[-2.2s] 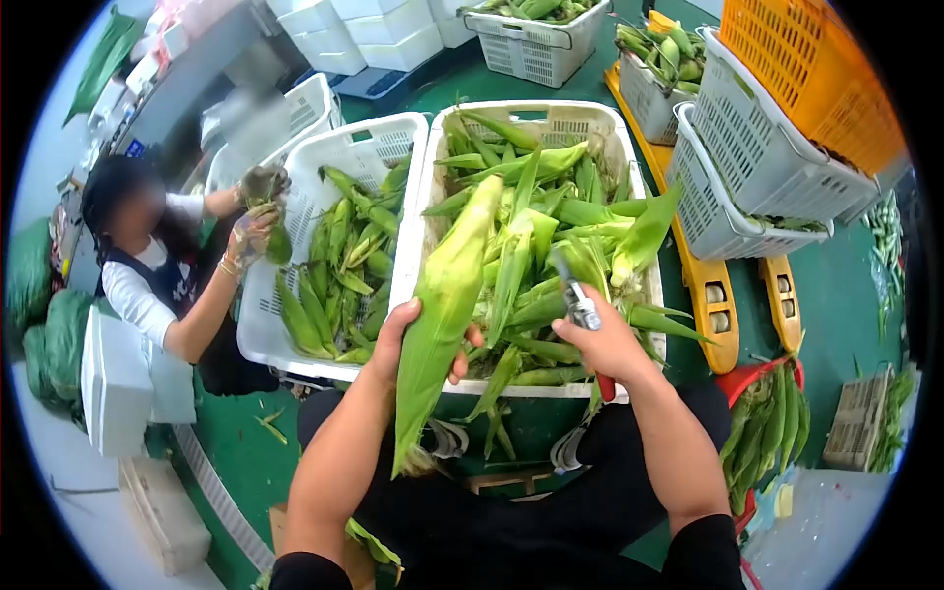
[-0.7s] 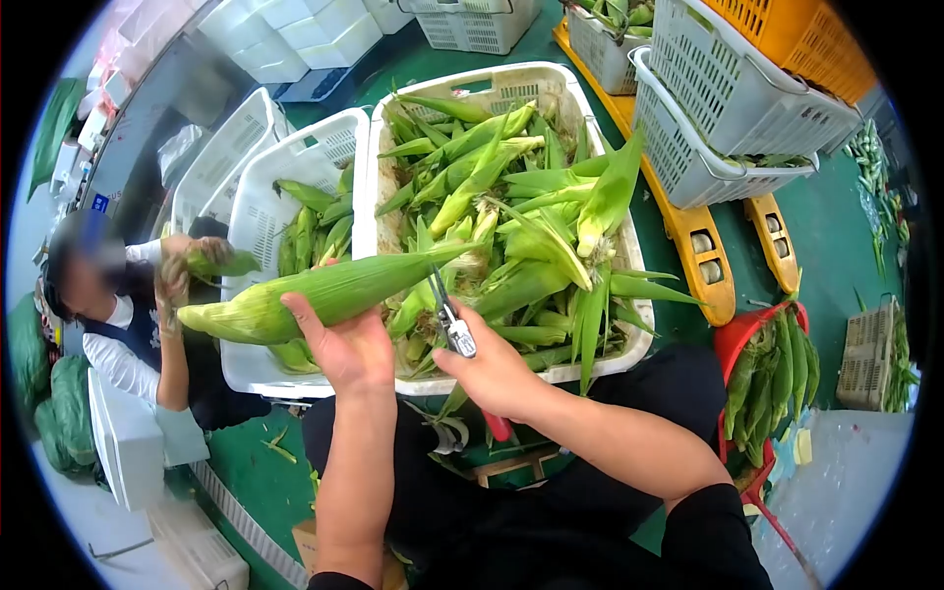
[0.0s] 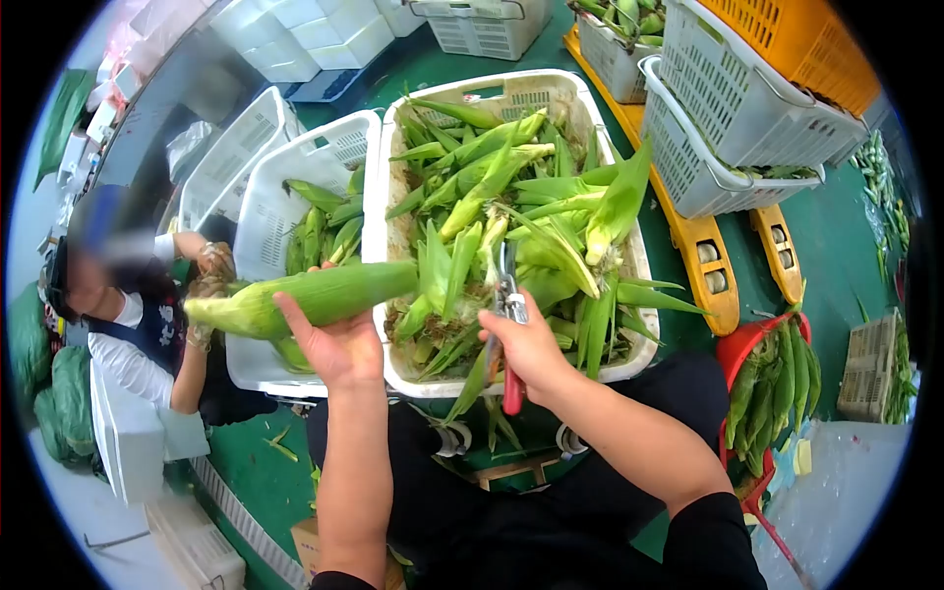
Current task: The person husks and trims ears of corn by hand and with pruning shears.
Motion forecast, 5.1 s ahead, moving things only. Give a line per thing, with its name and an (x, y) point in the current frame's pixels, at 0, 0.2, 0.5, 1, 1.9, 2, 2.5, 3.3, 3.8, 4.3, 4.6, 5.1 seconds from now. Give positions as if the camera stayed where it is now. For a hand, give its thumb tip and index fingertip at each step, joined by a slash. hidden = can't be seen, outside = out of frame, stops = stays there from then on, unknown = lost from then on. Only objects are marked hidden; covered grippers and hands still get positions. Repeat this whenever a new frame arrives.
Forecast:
red-handled pruning shears: (510, 307) (516, 325) (519, 246) (574, 248) (538, 279) (519, 284) (713, 214) (483, 349) (614, 257) (596, 266) (634, 235) (659, 222)
ear of corn: (302, 299) (318, 281) (453, 360) (497, 330) (460, 301) (447, 302) (248, 336) (410, 385) (367, 471) (332, 509) hidden hidden
left hand: (279, 295)/(311, 271) (337, 303)/(333, 275) (420, 412)/(457, 364) (490, 390)/(448, 318) (460, 330)/(440, 265) (434, 306)/(448, 257) (201, 336)/(221, 300) (459, 413)/(381, 348) (304, 464)/(334, 395) (339, 511)/(314, 511) (253, 475)/(235, 466) (439, 244)/(425, 231)
right hand: (481, 312)/(492, 293) (488, 344)/(497, 284) (483, 286)/(503, 203) (521, 256)/(542, 220) (568, 275)/(514, 248) (549, 276)/(484, 249) (701, 176)/(692, 163) (431, 389)/(451, 294) (549, 263)/(567, 231) (569, 225)/(565, 227) (623, 213)/(638, 194) (677, 212)/(663, 203)

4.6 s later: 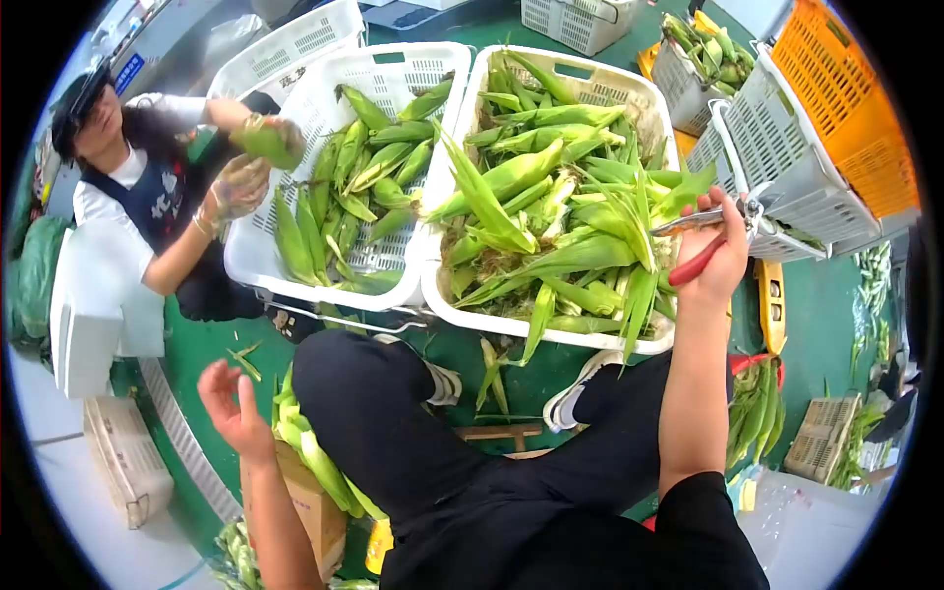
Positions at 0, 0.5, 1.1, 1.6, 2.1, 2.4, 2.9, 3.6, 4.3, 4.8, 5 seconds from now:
red-handled pruning shears: (726, 221) (739, 221) (607, 252) (578, 248) (586, 260) (576, 262) (570, 291) (577, 238) (562, 251) (581, 235) (579, 231)
ear of corn: (501, 180) (515, 178) (520, 169) (514, 193) (528, 210) (519, 217) (353, 150) (423, 157) (433, 156) (446, 154) (450, 154)
left hand: (241, 380)/(222, 364) (510, 184)/(494, 169) (541, 215)/(495, 160) (520, 237)/(491, 181) (519, 252)/(516, 204) (503, 249)/(505, 206) (315, 127)/(347, 111) (505, 161)/(480, 116) (475, 136)/(459, 116) (469, 133)/(462, 109) (481, 140)/(472, 112)
right hand: (728, 201)/(733, 194) (754, 218)/(744, 208) (599, 271)/(604, 208) (579, 266)/(581, 208) (578, 275)/(575, 236) (559, 272)/(562, 249) (555, 315)/(535, 278) (555, 237)/(546, 235) (545, 263)/(533, 259) (567, 239)/(552, 228) (563, 233)/(551, 232)

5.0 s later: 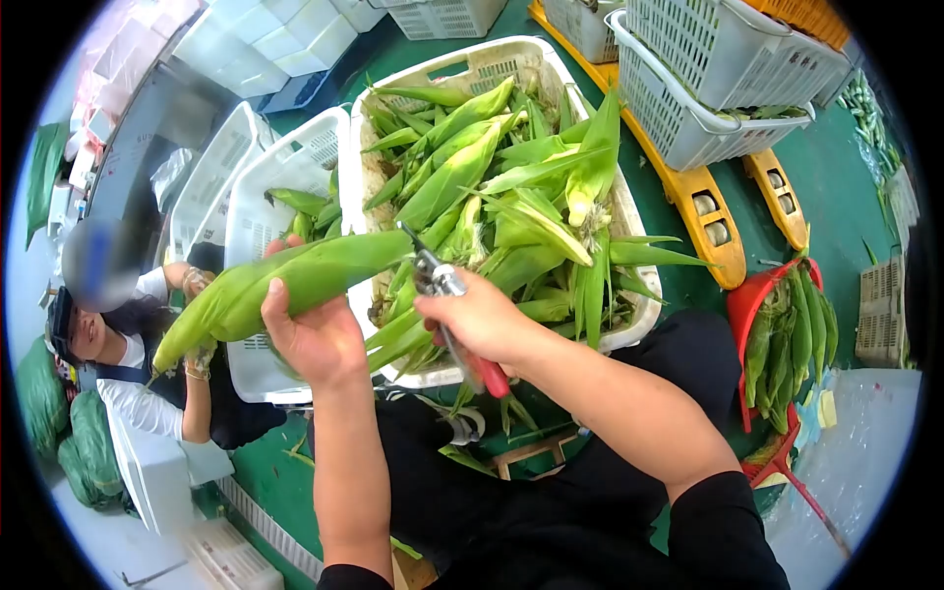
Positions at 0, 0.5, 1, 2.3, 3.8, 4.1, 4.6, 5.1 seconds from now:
red-handled pruning shears: (441, 282) (471, 256) (476, 222) (541, 214) (449, 259) (496, 197) (583, 182) (551, 204)
ear of corn: (280, 288) (270, 277) (420, 275) (488, 319) (391, 302) (386, 331) (273, 501) hidden
left hand: (270, 283)/(275, 242) (289, 290)/(267, 258) (448, 346)/(391, 278) (509, 357)/(435, 340) (474, 360)/(363, 268) (386, 325)/(362, 240) (260, 486)/(243, 485) (327, 496)/(304, 485)
right hand: (413, 301)/(417, 295) (444, 285)/(454, 234) (413, 252)/(464, 168) (531, 223)/(491, 204) (396, 303)/(424, 206) (452, 225)/(465, 187) (524, 178)/(573, 131) (539, 191)/(543, 175)

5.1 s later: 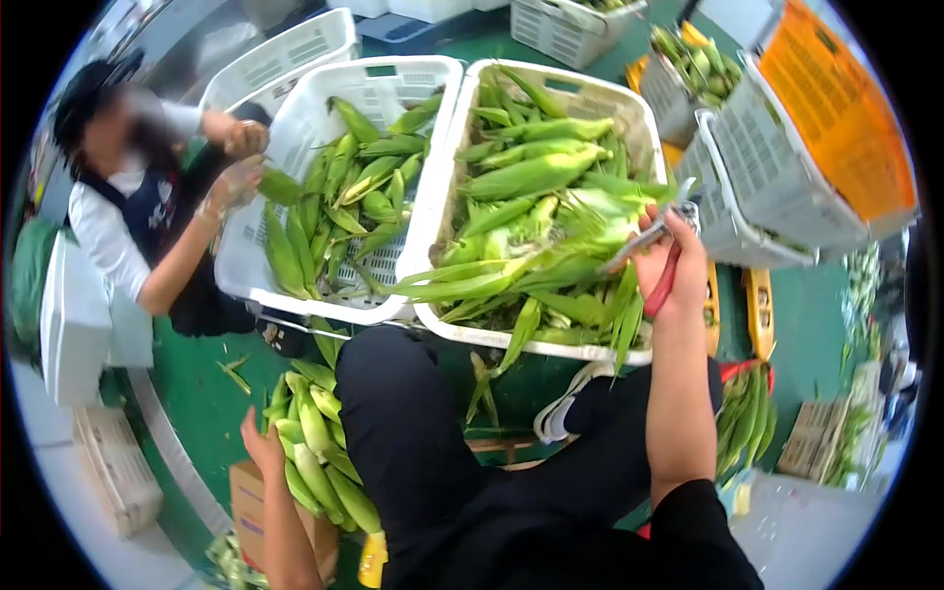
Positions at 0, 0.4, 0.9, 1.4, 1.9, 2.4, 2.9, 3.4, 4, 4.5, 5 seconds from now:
red-handled pruning shears: (667, 229) (736, 222) (768, 233) (659, 257) (616, 250) (606, 248) (692, 232) (691, 228) (699, 244) (715, 238) (690, 226)
ear of corn: (531, 174) (535, 174) (529, 193) (524, 173) (512, 190) (500, 191) (525, 227) (537, 274) (585, 281) (532, 276) (527, 266)
left hand: (269, 427)/(250, 407) (524, 159)/(515, 160) (551, 219)/(546, 172) (573, 221)/(574, 146) (538, 236)/(560, 169) (523, 234)/(562, 175) (583, 305)/(587, 224) (592, 344)/(596, 248) (635, 371)/(589, 268) (637, 368)/(595, 252) (622, 334)/(599, 253)
right hand: (671, 216)/(664, 207) (751, 241)/(734, 212) (772, 246)/(758, 217) (657, 285)/(663, 220) (625, 276)/(617, 230) (608, 257)/(601, 249) (682, 219)/(669, 205) (680, 237)/(661, 208) (713, 235)/(683, 226) (722, 223)/(705, 228) (703, 219)/(671, 206)

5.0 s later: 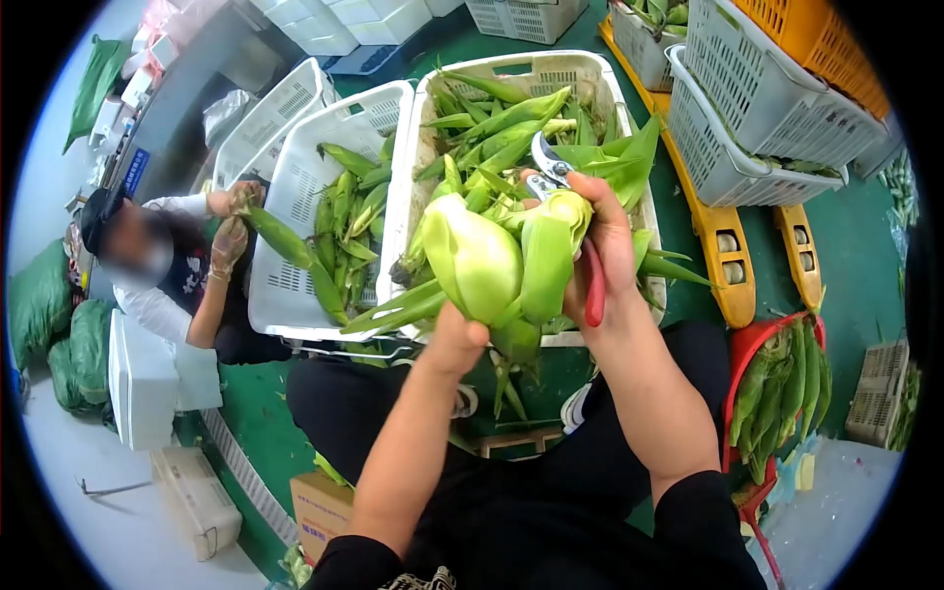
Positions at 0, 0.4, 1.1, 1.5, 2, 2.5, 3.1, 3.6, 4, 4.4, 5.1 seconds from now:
red-handled pruning shears: (561, 189) (649, 181) (454, 285) (462, 265) (539, 240) (554, 224) (612, 165) (524, 245) (498, 265) (516, 261) (515, 266)
ear of corn: (475, 265) (338, 258) (329, 277) (345, 273) (186, 392) hidden hidden hidden hidden hidden hidden
ear of corn: (447, 184) (447, 184) (447, 184) (447, 184) (447, 184) (447, 184) (454, 178) (451, 149) (455, 200) (491, 210) (500, 227)
left hand: (482, 330)/(500, 243) (252, 297)/(283, 258) (236, 334)/(265, 290) (255, 316)/(284, 275) (141, 412)/(145, 381) (323, 450)/(294, 451) (451, 211)/(442, 207) (441, 218)/(399, 167) (443, 254)/(405, 202) (452, 258)/(443, 205) (468, 276)/(448, 218)
right hand: (575, 174)/(528, 174) (658, 151)/(616, 132) (434, 308)/(436, 236) (445, 286)/(447, 235) (528, 235)/(514, 236) (553, 210)/(544, 210) (623, 178)/(587, 145) (522, 272)/(523, 190) (502, 287)/(504, 223) (510, 282)/(513, 239) (514, 278)/(519, 237)

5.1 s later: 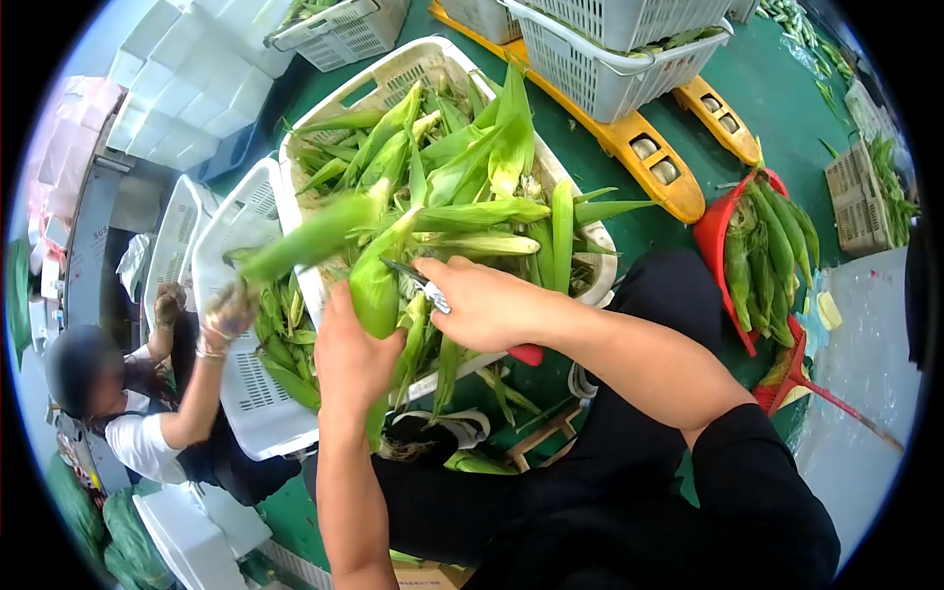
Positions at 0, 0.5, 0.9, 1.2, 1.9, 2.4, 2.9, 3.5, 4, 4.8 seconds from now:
red-handled pruning shears: (435, 296) (442, 296) (400, 372) (381, 327) (410, 276) (417, 230) (515, 161) (393, 260) (386, 205) (410, 213)
ear of corn: (378, 283) (311, 314) (237, 350) (252, 343) (271, 325) (397, 318) (302, 338) (375, 288) (332, 285) hidden
left hand: (396, 329)/(347, 283) (328, 318)/(286, 290) (202, 357)/(215, 332) (222, 348)/(227, 321) (294, 341)/(254, 310) (430, 371)/(355, 301) (231, 368)/(279, 296) (307, 287)/(326, 274) (378, 371)/(296, 296) (279, 509)/(267, 504)
right hand: (439, 311)/(425, 264) (429, 325)/(417, 278) (396, 410)/(373, 371) (371, 360)/(364, 309) (371, 321)/(380, 231) (385, 224)/(372, 234) (533, 105)/(468, 107) (346, 290)/(370, 211) (387, 224)/(367, 197) (433, 192)/(399, 188)

